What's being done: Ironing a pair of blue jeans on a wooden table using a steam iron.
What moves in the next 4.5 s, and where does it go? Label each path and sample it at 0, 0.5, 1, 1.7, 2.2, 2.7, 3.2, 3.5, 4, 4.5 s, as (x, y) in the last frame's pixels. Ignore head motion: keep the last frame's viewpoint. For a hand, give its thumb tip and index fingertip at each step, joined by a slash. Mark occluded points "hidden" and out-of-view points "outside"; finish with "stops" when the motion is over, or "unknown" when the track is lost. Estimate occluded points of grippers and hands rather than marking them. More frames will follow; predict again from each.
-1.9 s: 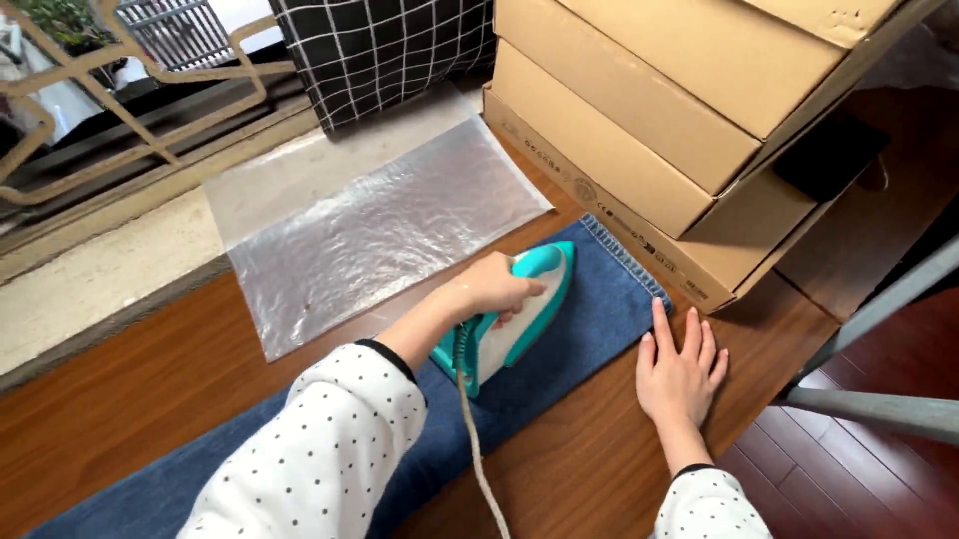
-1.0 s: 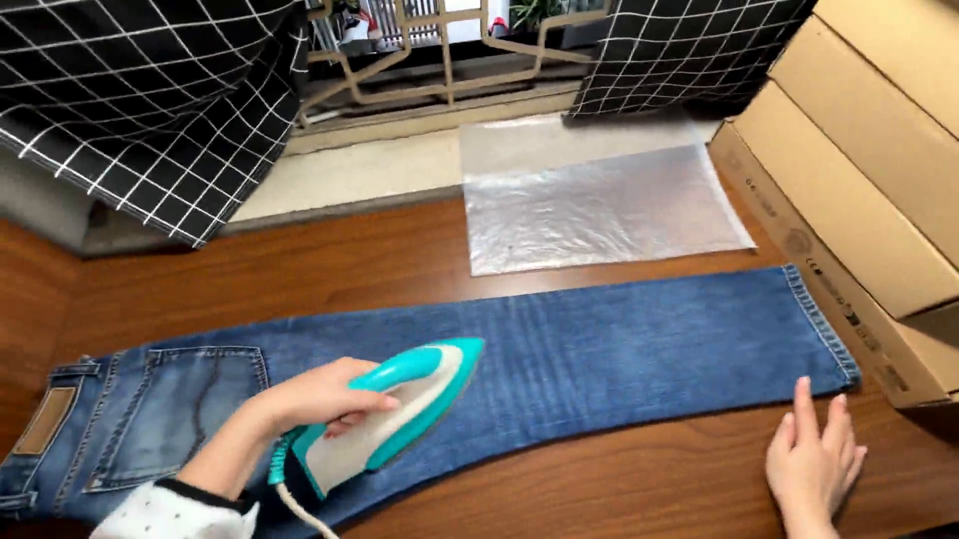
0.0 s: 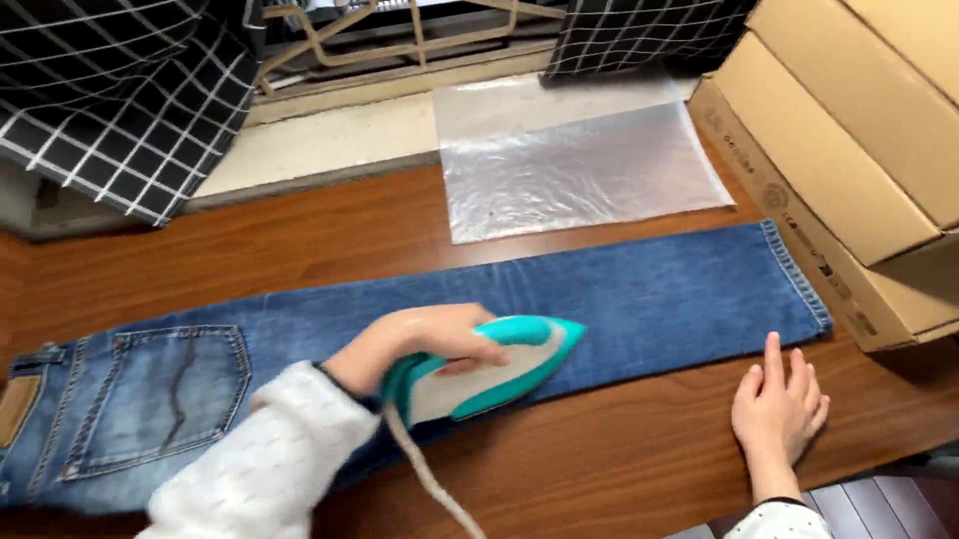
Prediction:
teal and white steam iron: (482, 367) (365, 422) (498, 368) (315, 396) (255, 382) (259, 404) (458, 354) (455, 363) (464, 357) (700, 297)
left hand: (504, 361)/(476, 364) (385, 415)/(353, 415) (536, 332)/(526, 367) (254, 392)/(246, 356) (257, 394)/(237, 354) (268, 400)/(247, 356) (262, 396)/(247, 356) (298, 385)/(295, 351) (376, 325)/(366, 294) (374, 324)/(363, 290)
right hand: (756, 371)/(770, 338) (657, 392)/(659, 371) (543, 327)/(516, 336) (325, 409)/(341, 414) (234, 361)/(276, 312) (241, 382)/(280, 334) (453, 320)/(475, 297) (440, 340)/(472, 297) (459, 338)/(485, 301) (714, 265)/(735, 242)

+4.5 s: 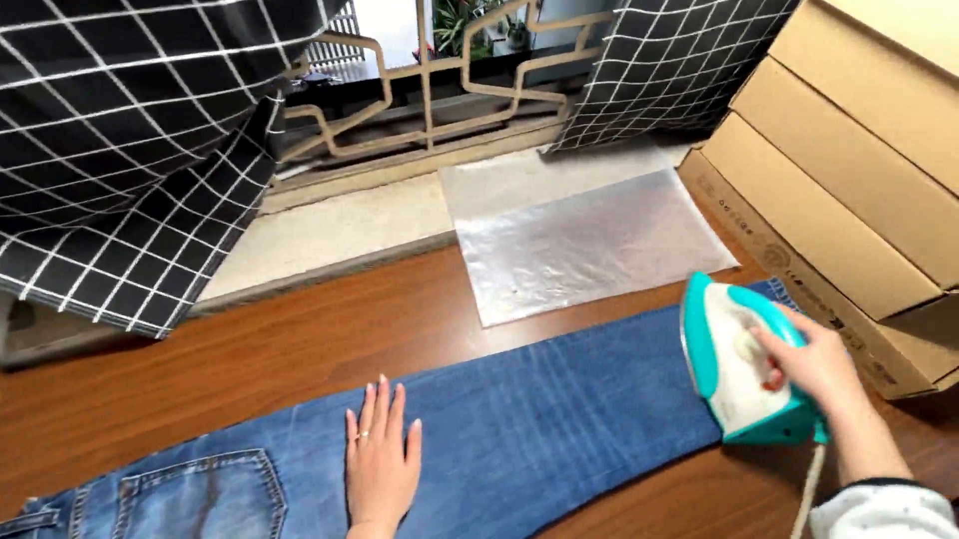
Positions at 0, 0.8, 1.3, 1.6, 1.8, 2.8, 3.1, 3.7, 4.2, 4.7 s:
teal and white steam iron: (745, 362) (672, 415) outside outside (427, 502) (458, 478) (544, 447) (564, 441) (752, 347) (731, 364)
left hand: (417, 423)/(400, 385) (375, 497)/(375, 460) outside outside outside/(133, 538) (298, 463)/(289, 425) (302, 464)/(293, 425) (521, 393)/(504, 365) (538, 397)/(521, 359) (539, 398)/(523, 357)
right hand: (757, 332)/(768, 306) (681, 410)/(689, 393) outside outside/(272, 505) (432, 497)/(428, 460) (434, 448)/(475, 420) (543, 401)/(556, 419) (559, 410)/(562, 379) (764, 310)/(765, 317) (751, 331)/(759, 345)

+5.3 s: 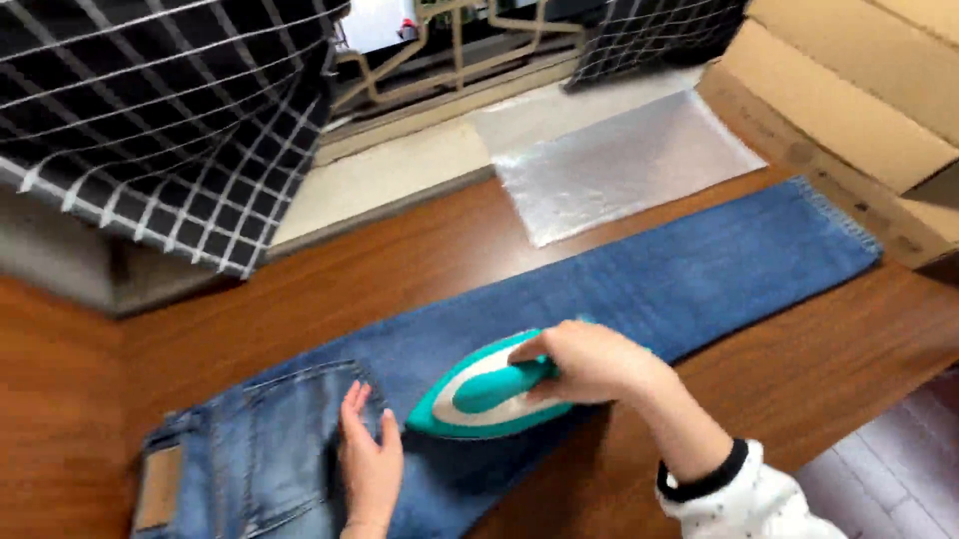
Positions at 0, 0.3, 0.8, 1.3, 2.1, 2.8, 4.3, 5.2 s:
teal and white steam iron: (498, 389) (484, 395) (522, 354) (504, 362) (473, 355) (378, 400) (263, 452) (234, 530)
left hand: (385, 415)/(357, 385) (397, 379)/(382, 348) (381, 377)/(375, 344) (376, 374)/(374, 342) (372, 383)/(348, 352) (329, 462)/(270, 438) outside outside
right hand: (535, 400)/(511, 361) (462, 390)/(503, 361) (513, 321)/(549, 321) (509, 325)/(547, 333) (462, 320)/(517, 323) (351, 388)/(389, 355) (226, 444)/(259, 400) (180, 533)/(214, 488)

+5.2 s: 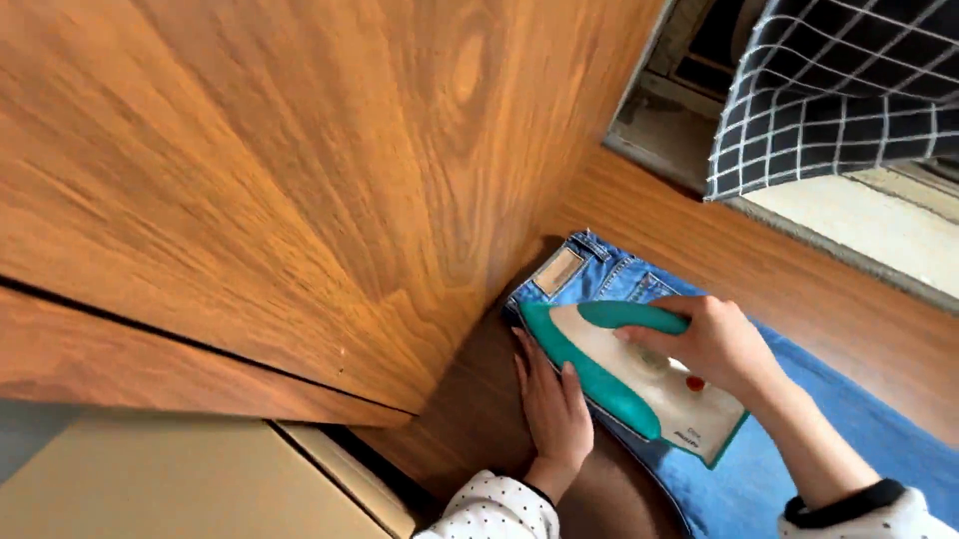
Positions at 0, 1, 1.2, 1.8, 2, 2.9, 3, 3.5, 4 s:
teal and white steam iron: (637, 367) outside outside outside outside (927, 525) outside outside outside
left hand: (566, 363)/(525, 332) outside outside outside outside (906, 511)/(895, 502) outside outside outside
right hand: (621, 332)/(637, 324) outside outside outside outside outside outside outside outside

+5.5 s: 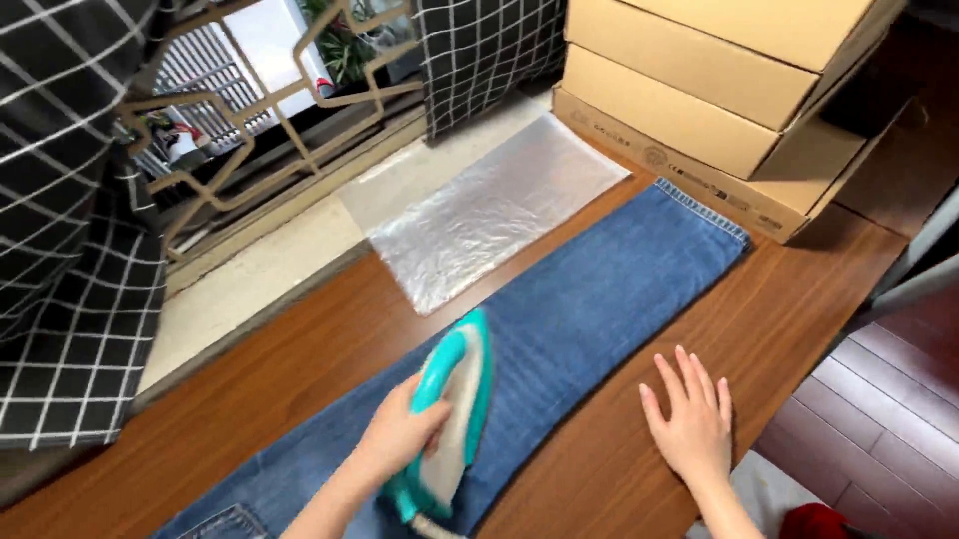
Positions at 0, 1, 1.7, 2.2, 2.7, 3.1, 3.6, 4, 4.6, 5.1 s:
teal and white steam iron: (445, 416) (607, 280) (632, 232) (509, 313) (503, 411) (646, 293) (621, 298) (485, 416) (635, 302) (614, 246)
left hand: (442, 410)/(440, 411) (605, 277)/(610, 274) (642, 226)/(639, 223) (504, 309)/(533, 280) (466, 442)/(483, 429) (651, 292)/(646, 292) (617, 295)/(616, 295) (447, 454)/(465, 443) (636, 306)/(630, 300) (629, 238)/(622, 237)
right hand: (645, 392)/(658, 357) (702, 332)/(716, 299) (720, 283)/(723, 256) (721, 288)/(726, 258) (718, 283)/(730, 251) (721, 284)/(736, 249) (719, 284)/(729, 256) stops

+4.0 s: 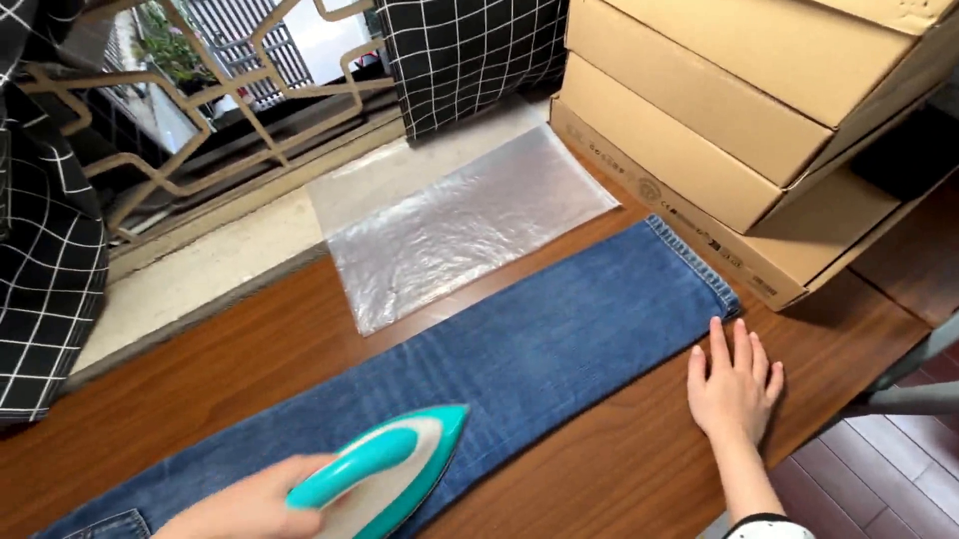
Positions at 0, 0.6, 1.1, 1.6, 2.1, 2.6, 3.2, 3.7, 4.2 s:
teal and white steam iron: (381, 479) (571, 375) (574, 297) (366, 440) (440, 468) (628, 343) outside outside (441, 424)
left hand: (321, 523)/(351, 508) (571, 381)/(567, 372) (592, 290)/(586, 287) (331, 459)/(341, 444) (415, 493)/(420, 481) (646, 341)/(643, 333) outside outside (459, 413)/(445, 411)
right hand: (698, 352)/(715, 320) (697, 352)/(713, 321) (697, 353)/(713, 322) (700, 355)/(715, 325) (699, 352)/(715, 323) (701, 351)/(719, 323) (700, 356)/(717, 328) (535, 468)/(518, 426) (524, 463)/(542, 420)

